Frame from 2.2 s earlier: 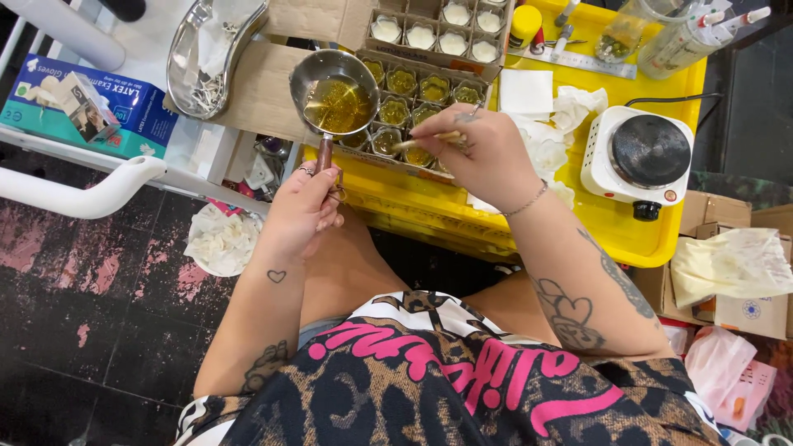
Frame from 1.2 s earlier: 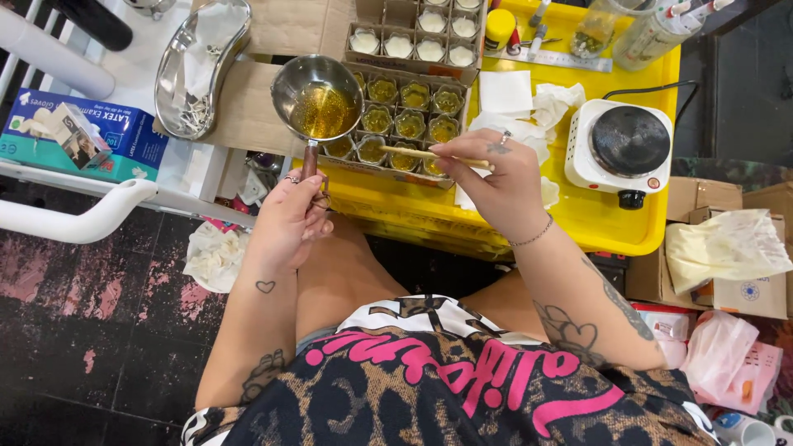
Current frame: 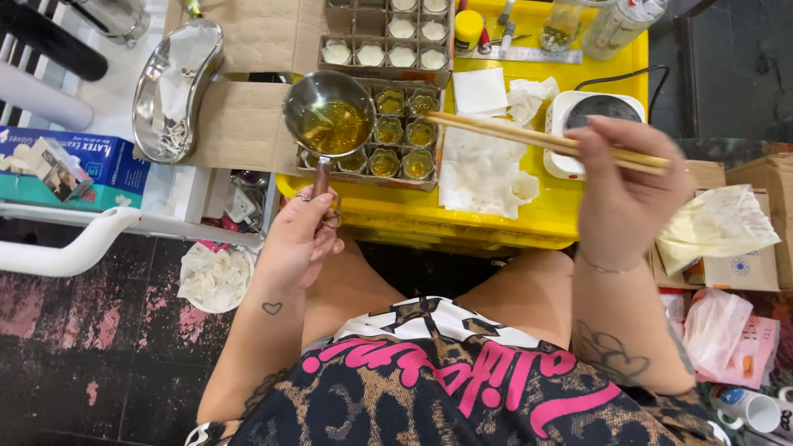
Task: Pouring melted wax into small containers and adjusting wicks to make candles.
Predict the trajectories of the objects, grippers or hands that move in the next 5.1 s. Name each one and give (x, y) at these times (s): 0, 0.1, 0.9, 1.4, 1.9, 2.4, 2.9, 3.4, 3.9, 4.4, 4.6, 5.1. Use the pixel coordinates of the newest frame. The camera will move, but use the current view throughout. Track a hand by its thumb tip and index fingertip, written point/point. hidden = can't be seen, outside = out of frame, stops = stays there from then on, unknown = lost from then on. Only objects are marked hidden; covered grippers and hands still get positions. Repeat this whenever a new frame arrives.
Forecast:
small steel saucepan with brown handle: (330, 114) (357, 114) (422, 98) (426, 103) (431, 101) (433, 101) (434, 102) (437, 102) (448, 117) (439, 115) stops
pair of wooden chopsticks: (545, 141) (604, 159) (603, 199) (586, 199) (583, 201) (583, 201) (579, 201) (571, 158) (499, 147) (512, 157) (499, 138) (508, 157)
left hand: (327, 196)/(329, 199) (348, 199)/(352, 203) (422, 174)/(421, 177) (427, 179)/(426, 182) (432, 176)/(427, 177) (432, 177)/(426, 176) (432, 177)/(425, 174) (427, 173)/(428, 173) (430, 194)/(431, 194) stops
right hand: (586, 138)/(601, 131) (653, 154)/(677, 146) (651, 204)/(660, 196) (630, 206)/(637, 194) (627, 208)/(634, 196) (627, 209)/(633, 196) (624, 209)/(630, 196) (606, 171)/(615, 162) (508, 169)/(508, 159) (511, 160)/(513, 149) (506, 156)/(509, 145) (511, 151)/(513, 142)

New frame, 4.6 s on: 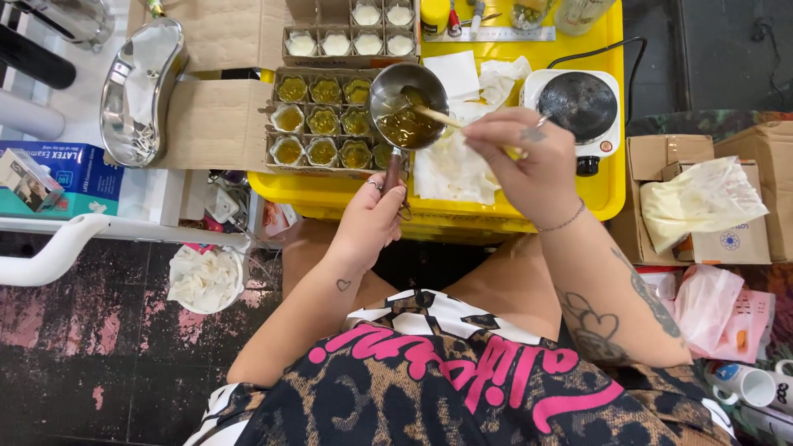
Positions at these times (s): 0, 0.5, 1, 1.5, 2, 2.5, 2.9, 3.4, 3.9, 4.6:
small steel saucepan with brown handle: (409, 107) (408, 106) (401, 96) (399, 95) (402, 96) (401, 92) (396, 92) (399, 94) (403, 95) (407, 94)
pair of wooden chopsticks: (461, 126) (471, 145) (473, 113) (459, 131) (475, 128) (464, 118) (485, 113) (487, 119) (489, 121) (486, 133)
left hand: (401, 188)/(404, 187) (402, 187)/(404, 188) (400, 177)/(401, 176) (400, 175)/(400, 175) (401, 173)/(402, 176) (402, 172)/(404, 172) (403, 172)/(402, 174) (403, 177)/(400, 175) (405, 178)/(402, 175) (410, 176)/(402, 174)
right hand: (471, 145)/(471, 133) (475, 139)/(474, 130) (479, 120)/(480, 111) (467, 131)/(468, 121) (479, 121)/(479, 108) (468, 126)/(467, 113) (496, 120)/(498, 107) (498, 125)/(500, 110) (502, 127)/(504, 115) (497, 143)/(500, 130)

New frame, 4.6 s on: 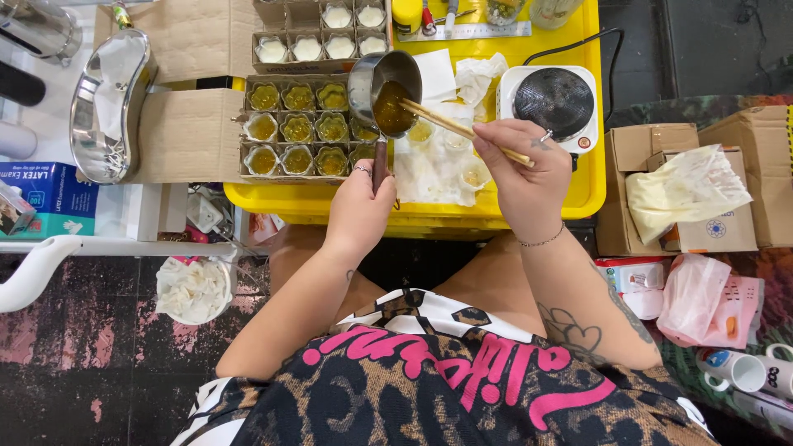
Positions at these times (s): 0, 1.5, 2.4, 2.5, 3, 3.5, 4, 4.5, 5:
small steel saucepan with brown handle: (385, 94) (435, 89) (436, 95) (436, 94) (437, 92) (437, 92) (434, 91) (446, 123) (448, 135)
pair of wooden chopsticks: (466, 133) (529, 133) (524, 144) (524, 144) (525, 146) (530, 145) (534, 148) (559, 160) (554, 170)
left hand: (393, 177)/(385, 175) (427, 172)/(423, 172) (428, 179)/(420, 179) (427, 179)/(419, 180) (427, 178)/(417, 177) (426, 177)/(418, 175) (423, 177)/(417, 177) (423, 205)/(421, 204) (424, 218)/(421, 213)
right hand: (478, 142)/(479, 129) (546, 143)/(553, 129) (540, 153)/(547, 140) (540, 152)/(547, 139) (542, 155)/(548, 142) (551, 156)/(558, 144) (556, 158)/(564, 146) (600, 168)/(611, 153) (593, 178)/(603, 163)

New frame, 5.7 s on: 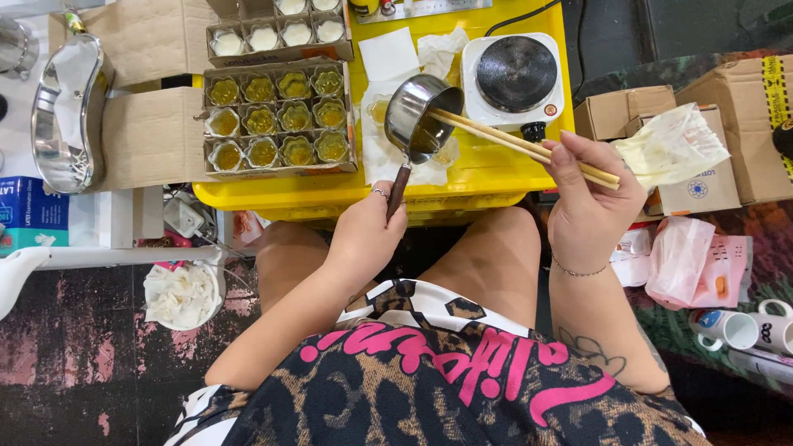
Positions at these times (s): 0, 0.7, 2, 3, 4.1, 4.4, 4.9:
small steel saucepan with brown handle: (424, 116) (428, 116) (441, 117) (444, 119) (430, 109) (428, 107) (513, 55)
pair of wooden chopsticks: (523, 147) (525, 150) (519, 160) (523, 177) stops
left hand: (401, 206)/(397, 195) (403, 207)/(396, 191) (396, 207)/(391, 194) (392, 206)/(390, 191) (398, 201)/(397, 191) (399, 198)/(398, 191) (468, 116)/(458, 124)
right hand: (559, 152)/(565, 138) (554, 154)/(560, 140) (523, 177)/(522, 173) (540, 188)/(540, 179) (529, 186)/(532, 177) (536, 188)/(539, 181) (530, 190)/(535, 182)

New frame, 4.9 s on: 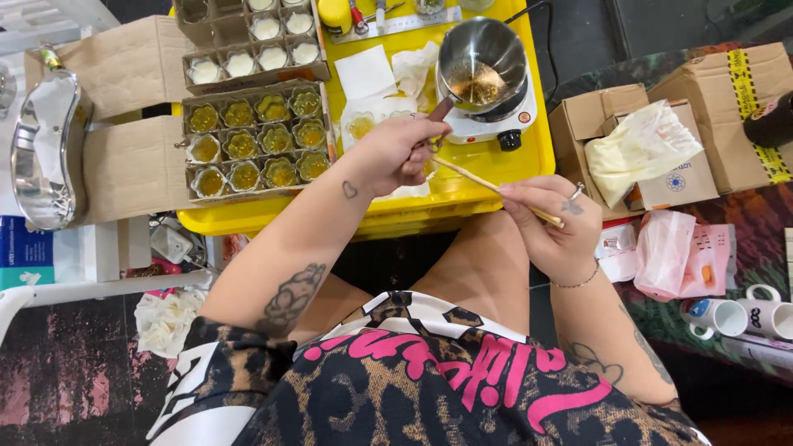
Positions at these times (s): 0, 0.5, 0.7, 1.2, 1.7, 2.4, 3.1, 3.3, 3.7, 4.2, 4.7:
small steel saucepan with brown handle: (482, 66) (489, 57) (490, 56) (494, 61) (502, 61) stops
pair of wooden chopsticks: (496, 190) (506, 190) (503, 196) (491, 204) (495, 204) (466, 171) (461, 155) (462, 160) (460, 159) (470, 154) (467, 150)
left hand: (443, 126)/(435, 133) (455, 104)/(466, 125) (476, 117)/(479, 136) (533, 117)/(526, 139) (544, 106)/(518, 148) (422, 196)/(403, 162) (443, 189)/(414, 156) (441, 188)/(417, 160) stops
right hand: (506, 197)/(510, 189) (512, 191)/(516, 183) (507, 199)/(511, 191) (490, 212)/(492, 205) (493, 208)/(495, 199) (465, 170)/(462, 155) (460, 151)/(458, 137) (460, 152)/(457, 140) (453, 151)/(453, 138) (466, 133)/(465, 126) (461, 132)/(462, 124)

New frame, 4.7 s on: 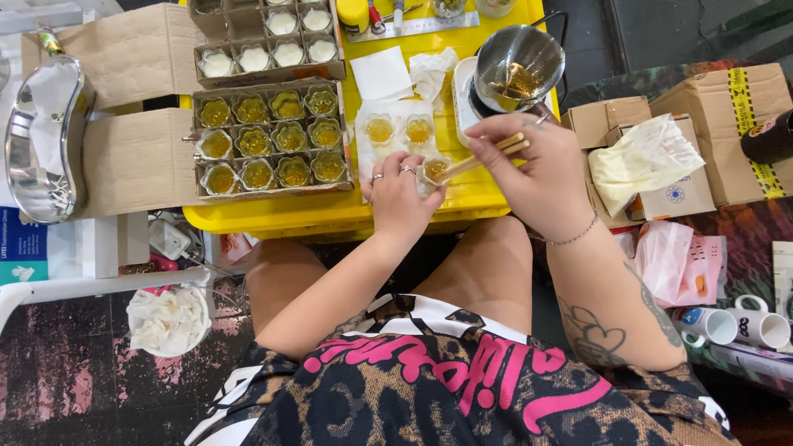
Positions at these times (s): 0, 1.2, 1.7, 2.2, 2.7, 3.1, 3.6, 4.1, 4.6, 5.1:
pair of wooden chopsticks: (482, 159) (479, 160) (478, 157) (477, 159) (481, 159) (481, 163) (478, 168) (481, 167) (489, 161) (485, 177)
right hand: (477, 140)/(478, 133) (467, 143)/(472, 136) (468, 150)/(469, 141) (472, 156)/(473, 148) (476, 157)/(476, 150) (478, 163)/(480, 154) (476, 163)/(479, 155) (480, 161)/(481, 156) (490, 159)/(493, 152) (479, 171)/(481, 162)

